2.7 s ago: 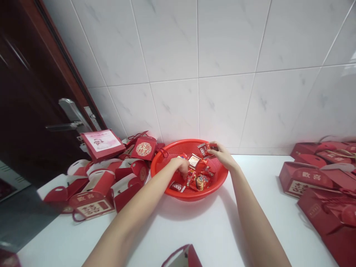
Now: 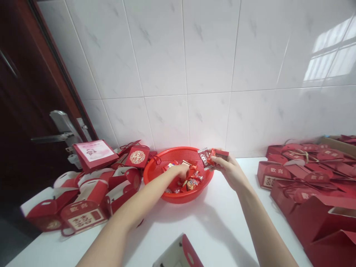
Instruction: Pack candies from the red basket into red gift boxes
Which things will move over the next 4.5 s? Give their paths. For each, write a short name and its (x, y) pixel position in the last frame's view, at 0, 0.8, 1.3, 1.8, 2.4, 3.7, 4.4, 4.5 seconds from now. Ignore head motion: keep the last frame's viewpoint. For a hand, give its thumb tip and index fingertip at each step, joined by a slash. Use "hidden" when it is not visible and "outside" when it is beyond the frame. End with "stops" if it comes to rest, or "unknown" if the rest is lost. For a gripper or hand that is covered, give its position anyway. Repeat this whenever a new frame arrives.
red gift box with round gold emblem: (179, 256) (179, 256) (179, 256) outside outside outside outside outside
bunch of red candy packets: (212, 157) (208, 164) (196, 190) (170, 265) outside (186, 253) outside outside
small red and gold wrapped candies: (186, 177) (171, 178) (169, 251) hidden hidden hidden hidden hidden
left hand: (187, 186)/(188, 180) (182, 181)/(181, 181) (178, 261)/(183, 261) outside outside outside/(174, 238) outside/(175, 225) outside/(172, 219)
right hand: (210, 156)/(207, 153) (207, 163)/(205, 158) (197, 191)/(190, 180) (177, 266)/(163, 257) outside (184, 252)/(181, 251) outside outside

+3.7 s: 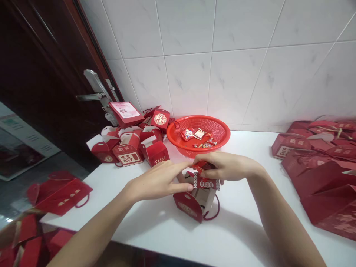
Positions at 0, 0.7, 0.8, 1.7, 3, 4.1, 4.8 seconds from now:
red gift box with round gold emblem: (196, 200) (197, 208) (197, 208) (197, 207) (199, 208) (210, 224) (205, 200)
bunch of red candy packets: (205, 177) (194, 187) (192, 189) (195, 191) (199, 201) (206, 212) hidden
left hand: (194, 186)/(194, 171) (192, 206)/(196, 163) (191, 206)/(194, 159) (194, 209)/(195, 164) (190, 206)/(191, 182) (196, 204)/(197, 171) (201, 182)/(202, 163)
right hand: (203, 176)/(202, 175) (194, 185)/(186, 185) (193, 188)/(185, 189) (192, 189)/(188, 184) (212, 210)/(192, 191) (220, 227)/(219, 206) (221, 183)/(212, 171)

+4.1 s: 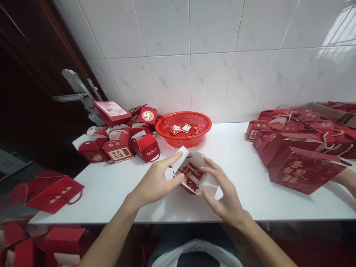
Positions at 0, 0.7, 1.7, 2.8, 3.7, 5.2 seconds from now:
red gift box with round gold emblem: (193, 178) (191, 169) (194, 169) stops
left hand: (184, 173)/(183, 151) (187, 159)/(187, 146) (195, 164)/(199, 151) (191, 164)/(190, 158) (191, 164)/(190, 158) (169, 148)/(172, 144)
right hand: (202, 186)/(200, 170) (202, 157)/(195, 149) (197, 157)/(194, 157) (199, 158)/(198, 160) (199, 159)/(199, 160) (215, 151)/(214, 147)

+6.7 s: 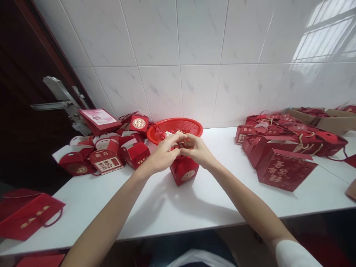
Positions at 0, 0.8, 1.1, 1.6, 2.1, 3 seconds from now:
red gift box with round gold emblem: (184, 168) (188, 170) (187, 170) (197, 163) (231, 128) (320, 143)
left hand: (182, 150)/(192, 138) (186, 166)/(184, 158) (185, 166)/(183, 161) (176, 157)/(174, 157) (176, 165)/(175, 165) (181, 174)/(180, 176)
right hand: (179, 151)/(179, 143) (183, 156)/(182, 147) (188, 153)/(182, 146) (199, 139)/(195, 136) (247, 89)/(243, 88) (327, 116)/(333, 117)

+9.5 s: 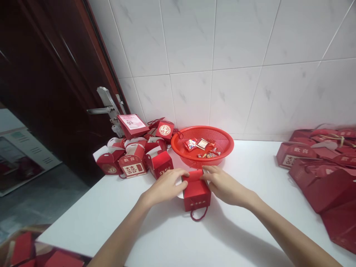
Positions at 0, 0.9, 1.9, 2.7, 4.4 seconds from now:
red gift box with gold lettering: (196, 192) (194, 192) (196, 199) (200, 190) (204, 191)
left hand: (184, 183)/(190, 176) (189, 168)/(190, 176) (185, 182)/(185, 175) (190, 186)/(193, 165) (184, 170)/(189, 171)
right hand: (212, 182)/(201, 187) (202, 198)/(198, 177) (208, 219)/(205, 208) (207, 202)/(208, 188) (198, 140)/(204, 141)

